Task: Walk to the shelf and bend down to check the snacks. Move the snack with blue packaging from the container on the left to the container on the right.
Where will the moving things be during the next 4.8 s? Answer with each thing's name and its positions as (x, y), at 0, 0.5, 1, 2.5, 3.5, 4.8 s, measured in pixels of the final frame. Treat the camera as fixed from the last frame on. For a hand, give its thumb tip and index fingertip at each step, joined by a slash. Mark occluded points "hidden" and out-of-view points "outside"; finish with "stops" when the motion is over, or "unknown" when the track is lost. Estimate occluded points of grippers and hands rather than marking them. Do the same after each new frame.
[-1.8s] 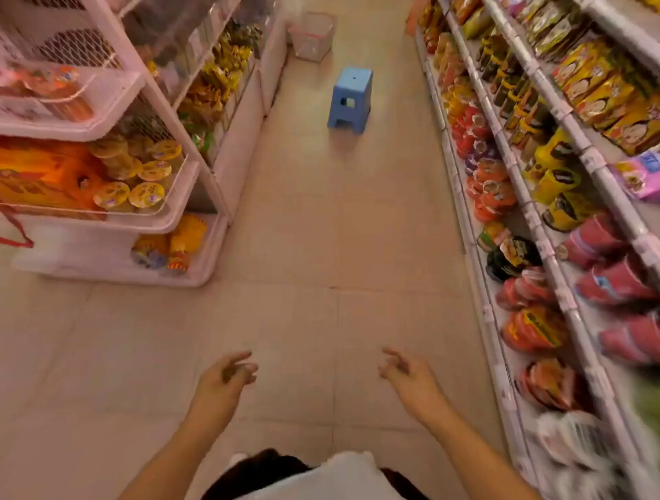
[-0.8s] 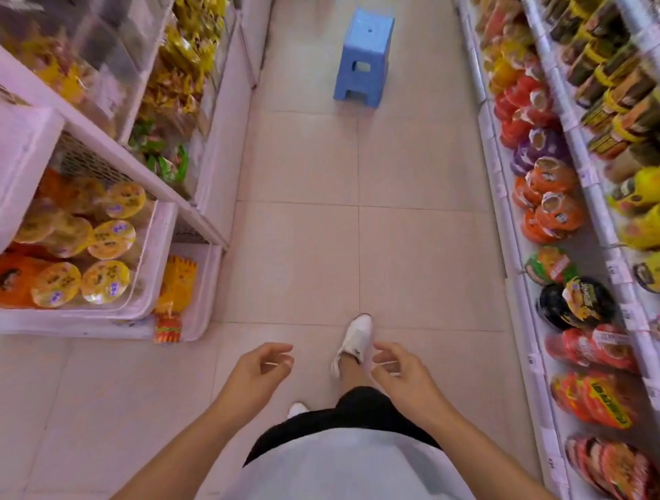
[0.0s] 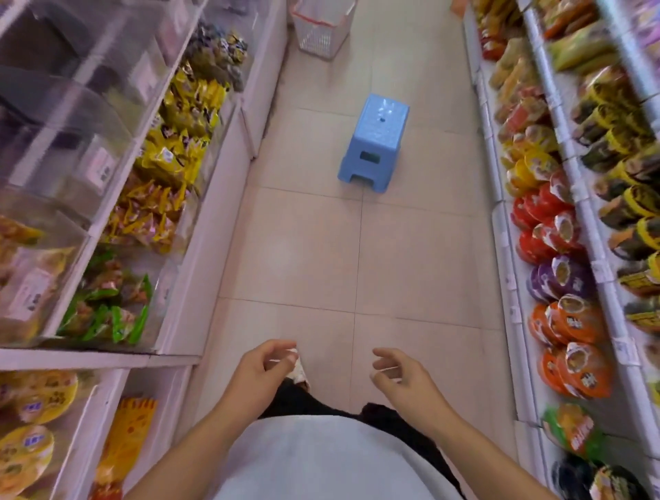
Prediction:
left hand: (294, 358)/(299, 348) (299, 196)/(302, 190) (295, 102)/(297, 95) (238, 5)/(235, 9) (234, 56)/(222, 49) (225, 34)/(223, 32)
right hand: (374, 373)/(373, 352) (358, 215)/(354, 207) (349, 107)/(346, 105) outside (246, 47)/(235, 50) (235, 42)/(234, 41)

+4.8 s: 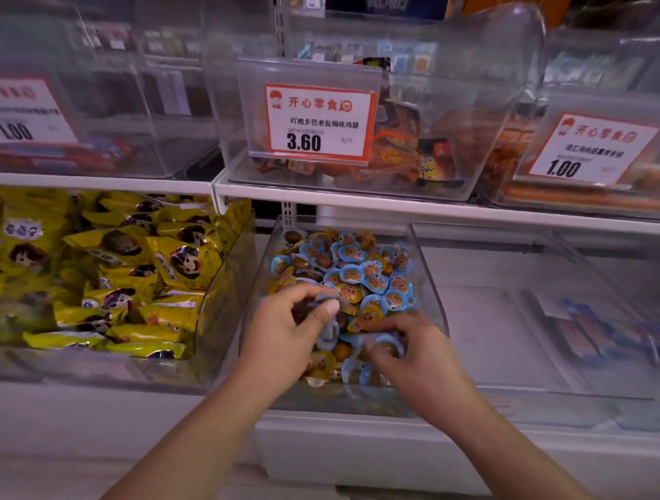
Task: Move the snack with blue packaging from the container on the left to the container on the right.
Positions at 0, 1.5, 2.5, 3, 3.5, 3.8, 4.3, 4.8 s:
handful of blue-wrapped egg snacks: (379, 345) hidden (409, 269) (468, 309) (504, 312) (507, 331) hidden hidden
left hand: (334, 299)/(338, 294) (358, 353)/(359, 316) (358, 277)/(340, 270) (376, 257)/(370, 261) (540, 309)/(497, 234) (415, 267)/(425, 260) (290, 343)/(312, 334) (384, 336)/(385, 297)
right hand: (365, 339)/(367, 334) (385, 322)/(375, 274) (401, 254)/(394, 258) (472, 284)/(463, 291) (506, 284)/(474, 280) (514, 296)/(499, 304) (413, 307)/(401, 295) (412, 349)/(395, 317)

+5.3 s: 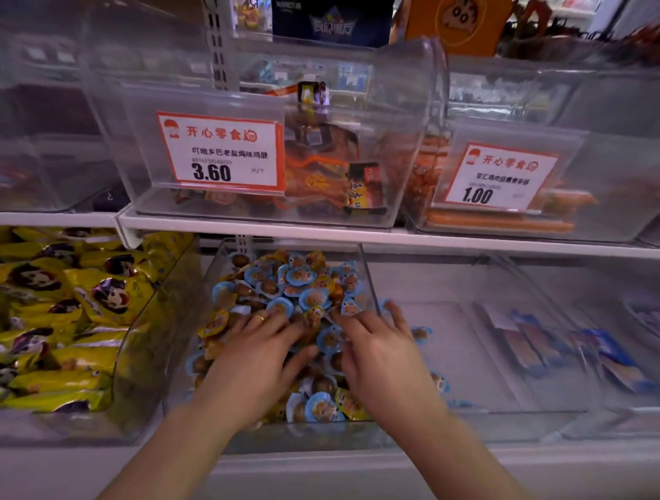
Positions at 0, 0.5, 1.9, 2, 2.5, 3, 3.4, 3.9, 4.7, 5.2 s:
handful of blue-wrapped egg snacks: hidden (335, 335) (460, 341) (444, 356) hidden hidden hidden hidden hidden hidden
handful of blue-wrapped egg snacks: hidden hidden hidden hidden hidden hidden (341, 343) (385, 334) (397, 321) hidden
left hand: (316, 345)/(309, 336) (306, 353)/(308, 328) (388, 334)/(400, 314) (362, 334)/(366, 319) (313, 325)/(322, 319) (328, 379)/(319, 344) (321, 385)/(322, 364) (390, 338)/(389, 318) (299, 312)/(313, 293) (272, 334)/(289, 325)
right hand: (345, 349)/(336, 320) (342, 367)/(332, 354) (450, 316)/(449, 322) (451, 317)/(448, 323) (390, 319)/(375, 303) (337, 353)/(337, 317) (330, 353)/(320, 328) (384, 308)/(345, 313) (390, 318)/(382, 304) (477, 309)/(464, 296)

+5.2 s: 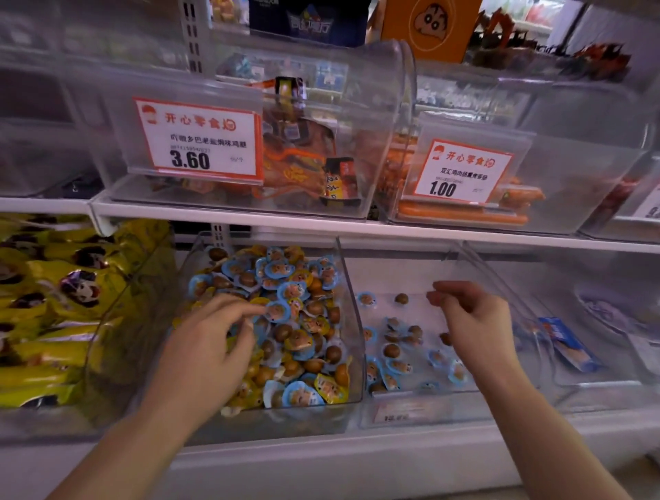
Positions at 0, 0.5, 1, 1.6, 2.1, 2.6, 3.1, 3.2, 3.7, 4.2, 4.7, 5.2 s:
handful of blue-wrapped egg snacks: hidden hidden (280, 324) (288, 315) (295, 324) (278, 327) (381, 297) (405, 310) hidden hidden hidden hidden
handful of blue-wrapped egg snacks: hidden hidden hidden hidden hidden hidden hidden hidden hidden (297, 365) (289, 342) (282, 322)
left hand: (250, 324)/(266, 315) (201, 355)/(222, 326) (211, 356)/(233, 307) (228, 345)/(226, 332) (228, 335)/(226, 316) (263, 301)/(278, 290) (269, 320)/(282, 319) (273, 344)/(285, 338) (246, 353)/(253, 339) (236, 360)/(253, 331) (240, 362)/(249, 324) (223, 324)/(239, 309)
right hand: (445, 298)/(433, 286) (249, 344)/(251, 293) (270, 339)/(270, 322) (288, 312)/(281, 300) (294, 318)/(287, 304) (282, 288)/(246, 299) (381, 266)/(366, 278) (416, 275)/(397, 287) (319, 341)/(299, 338) (294, 357)/(301, 355) (275, 354)/(271, 317) (284, 312)/(278, 316)

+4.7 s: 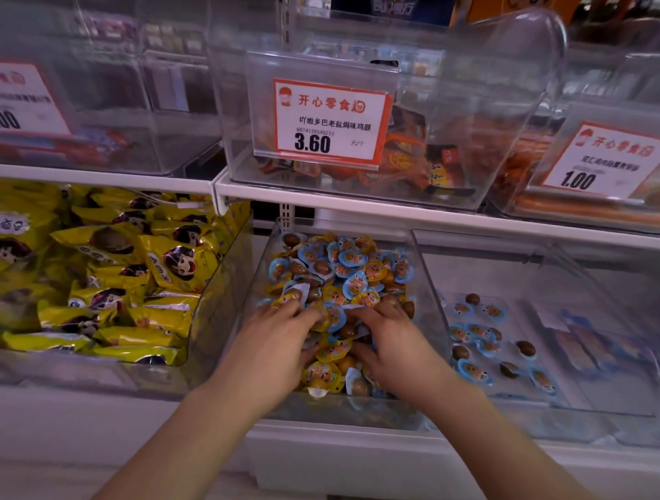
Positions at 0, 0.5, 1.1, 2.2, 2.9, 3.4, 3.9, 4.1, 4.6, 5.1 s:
handful of blue-wrapped egg snacks: (369, 332) (360, 311) (365, 330) hidden hidden hidden hidden hidden hidden hidden
handful of blue-wrapped egg snacks: hidden hidden hidden hidden (294, 305) (282, 299) (345, 302) (395, 305) hidden hidden
left hand: (319, 346)/(328, 310) (308, 307)/(324, 294) (344, 320)/(342, 312) (359, 339)/(361, 309) (278, 296)/(310, 284) (292, 299)/(304, 278) (340, 289)/(337, 245) (402, 327)/(403, 280) (336, 292)/(344, 288) (278, 344)/(283, 328)
right hand: (350, 342)/(345, 305) (364, 302)/(356, 304) (362, 307)/(359, 311) (508, 304)/(498, 306) (363, 308)/(365, 268) (325, 289)/(322, 257) (367, 283)/(346, 289) (389, 292)/(372, 291) (550, 303)/(534, 296) (288, 376)/(272, 350)

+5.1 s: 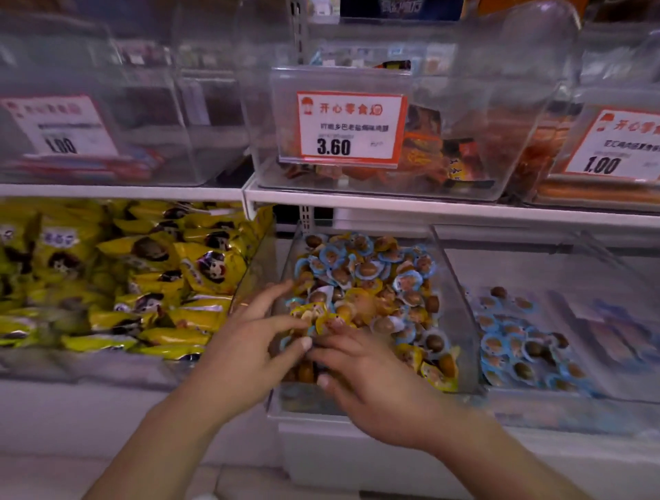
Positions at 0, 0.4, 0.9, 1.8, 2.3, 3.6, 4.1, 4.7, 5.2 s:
handful of blue-wrapped egg snacks: hidden hidden hidden (379, 312) (386, 318) (446, 297) hidden hidden hidden
left hand: (308, 340)/(311, 325) (329, 340)/(326, 314) (327, 348)/(309, 335) (357, 352)/(357, 333) (345, 347)/(338, 338) (430, 331)/(397, 261) (339, 304)/(353, 284) (298, 350)/(299, 338) (328, 366)/(316, 327)
right hand: (319, 370)/(302, 346) (356, 331)/(352, 330) (377, 323)/(378, 320) (370, 311)/(382, 313) (380, 310)/(378, 309) (436, 289)/(432, 278) (561, 283)/(551, 275) (314, 352)/(299, 326) (336, 330)/(324, 286)

